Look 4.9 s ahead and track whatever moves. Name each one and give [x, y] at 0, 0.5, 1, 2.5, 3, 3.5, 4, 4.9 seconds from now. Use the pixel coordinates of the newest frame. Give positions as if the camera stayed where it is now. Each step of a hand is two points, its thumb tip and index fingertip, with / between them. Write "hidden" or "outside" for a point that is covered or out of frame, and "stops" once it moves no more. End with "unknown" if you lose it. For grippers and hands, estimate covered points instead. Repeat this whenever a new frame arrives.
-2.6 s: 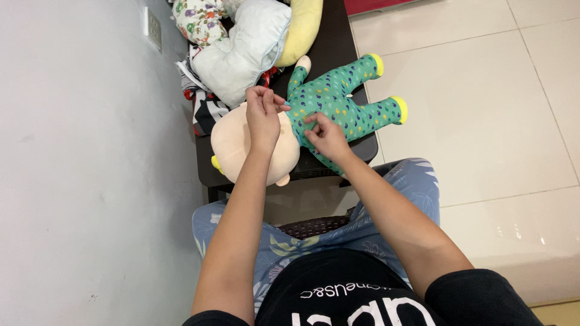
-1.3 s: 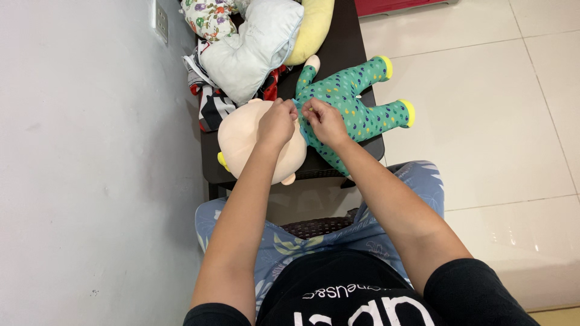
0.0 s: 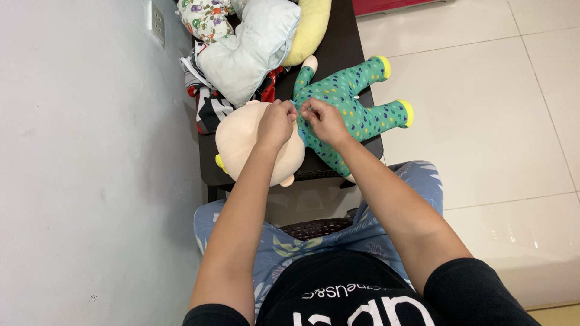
sewing needle with thread: [298, 111] [305, 110] [308, 105] [309, 58] [314, 63] [309, 117] [308, 133] [306, 135]
left hand: [293, 116]/[293, 116] [303, 112]/[301, 112] [303, 111]/[301, 110] [302, 122]/[301, 120] [295, 131]/[294, 128] [289, 139]/[286, 127] stops
right hand: [304, 113]/[304, 112] [305, 115]/[305, 110] [309, 101]/[309, 101] [310, 59]/[310, 61] [315, 60]/[316, 63] [316, 121]/[313, 120] [309, 135]/[311, 132] [309, 136]/[311, 133]

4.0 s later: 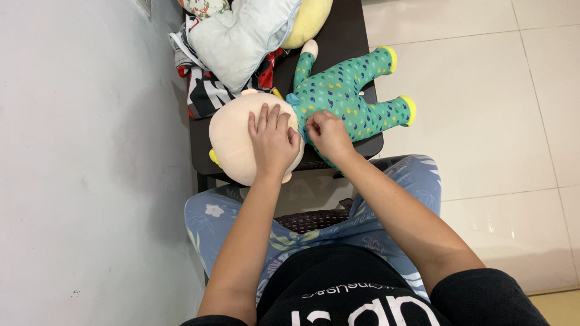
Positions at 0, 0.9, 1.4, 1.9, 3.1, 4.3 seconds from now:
left hand: [289, 131]/[286, 117] [291, 129]/[288, 116] [292, 128]/[288, 118] [294, 129]/[288, 117] [297, 131]/[296, 118] [294, 118]/[292, 118]

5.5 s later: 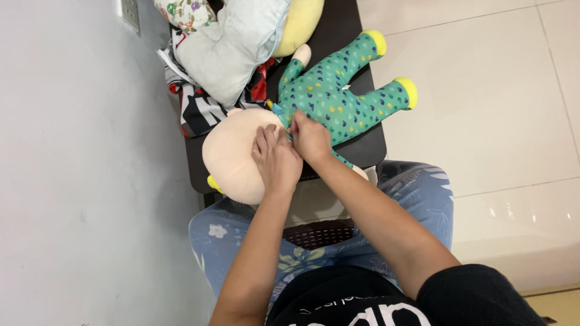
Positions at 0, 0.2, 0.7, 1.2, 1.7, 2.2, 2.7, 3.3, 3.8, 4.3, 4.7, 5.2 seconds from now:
plush baby doll in green pajamas: [298, 112] [298, 110] [300, 112] [299, 112] [294, 119] [295, 124] [295, 124] [299, 126] [308, 128] [306, 124] [309, 119] [308, 118]
sewing needle with thread: [291, 134] [290, 132] [289, 131] [287, 130] [276, 124] [263, 113] [274, 100] [257, 88] [281, 65] [313, 118] [304, 135] [302, 135]
left hand: [290, 143]/[283, 130] [291, 143]/[283, 127] [290, 142]/[283, 132] [289, 132]/[284, 127] [276, 126]/[273, 127] [253, 113]/[251, 115] [271, 98]/[262, 97] [288, 165]/[242, 124] [289, 162]/[262, 117] [286, 146]/[269, 122] [284, 131]/[269, 122] [285, 130]/[270, 121]
right hand: [295, 128]/[297, 127] [297, 128]/[299, 126] [294, 130]/[298, 121] [291, 130]/[298, 121] [307, 135]/[314, 132] [322, 120]/[323, 121] [275, 111]/[272, 101] [266, 88]/[260, 90] [290, 59]/[285, 65] [319, 120]/[315, 118] [308, 135]/[309, 133] [305, 136]/[307, 133]

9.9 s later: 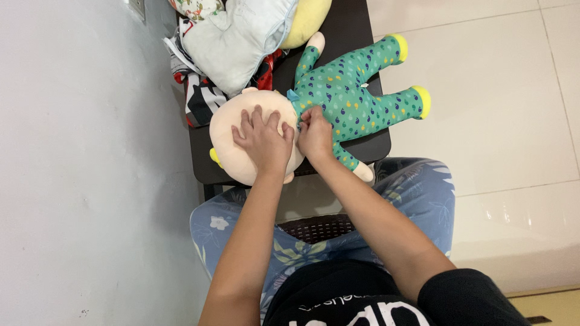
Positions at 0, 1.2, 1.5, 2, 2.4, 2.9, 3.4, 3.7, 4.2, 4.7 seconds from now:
plush baby doll in green pajamas: [310, 107] [304, 112] [301, 112] [304, 118] stops
sewing needle with thread: [300, 124] [292, 121] [284, 117] [282, 112] [289, 120] [286, 108] [281, 108] [285, 104] stops
left hand: [284, 128]/[276, 116] [288, 118]/[286, 121] [284, 115]/[280, 119] [278, 111]/[279, 115] [290, 121]/[287, 121] [282, 108]/[279, 109] [279, 106]/[276, 103] [281, 108]/[281, 105] stops
right hand: [303, 123]/[307, 117] [296, 124]/[303, 121] [302, 124]/[309, 120] [297, 125]/[298, 108] [295, 129]/[297, 113] [297, 126]/[299, 121] [298, 110]/[301, 111] [301, 111]/[305, 107] [311, 114]/[305, 96] [321, 109]/[322, 108]

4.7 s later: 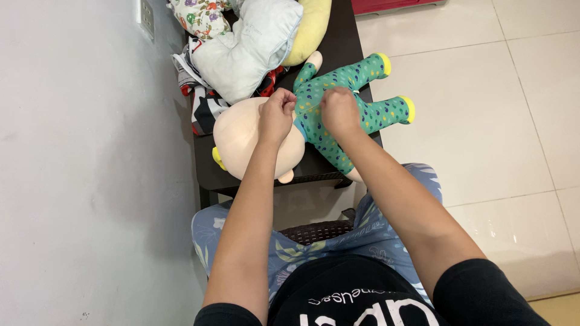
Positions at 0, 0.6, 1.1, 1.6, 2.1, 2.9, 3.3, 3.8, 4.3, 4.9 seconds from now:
left hand: [293, 103]/[293, 100] [294, 101]/[294, 98] [295, 100]/[295, 98] [295, 99]/[294, 97] [294, 101]/[293, 98] [295, 100]/[294, 98] [296, 104]/[297, 99] [303, 108]/[305, 100] [302, 107]/[302, 101] [297, 98]/[298, 96]
right hand: [324, 104]/[325, 104] [304, 115]/[305, 114] [307, 102]/[305, 107] [316, 95]/[313, 99] [315, 110]/[316, 101] [320, 109]/[314, 80] [314, 103]/[311, 83] [313, 95]/[311, 76] [314, 104]/[313, 102] [307, 114]/[306, 111]

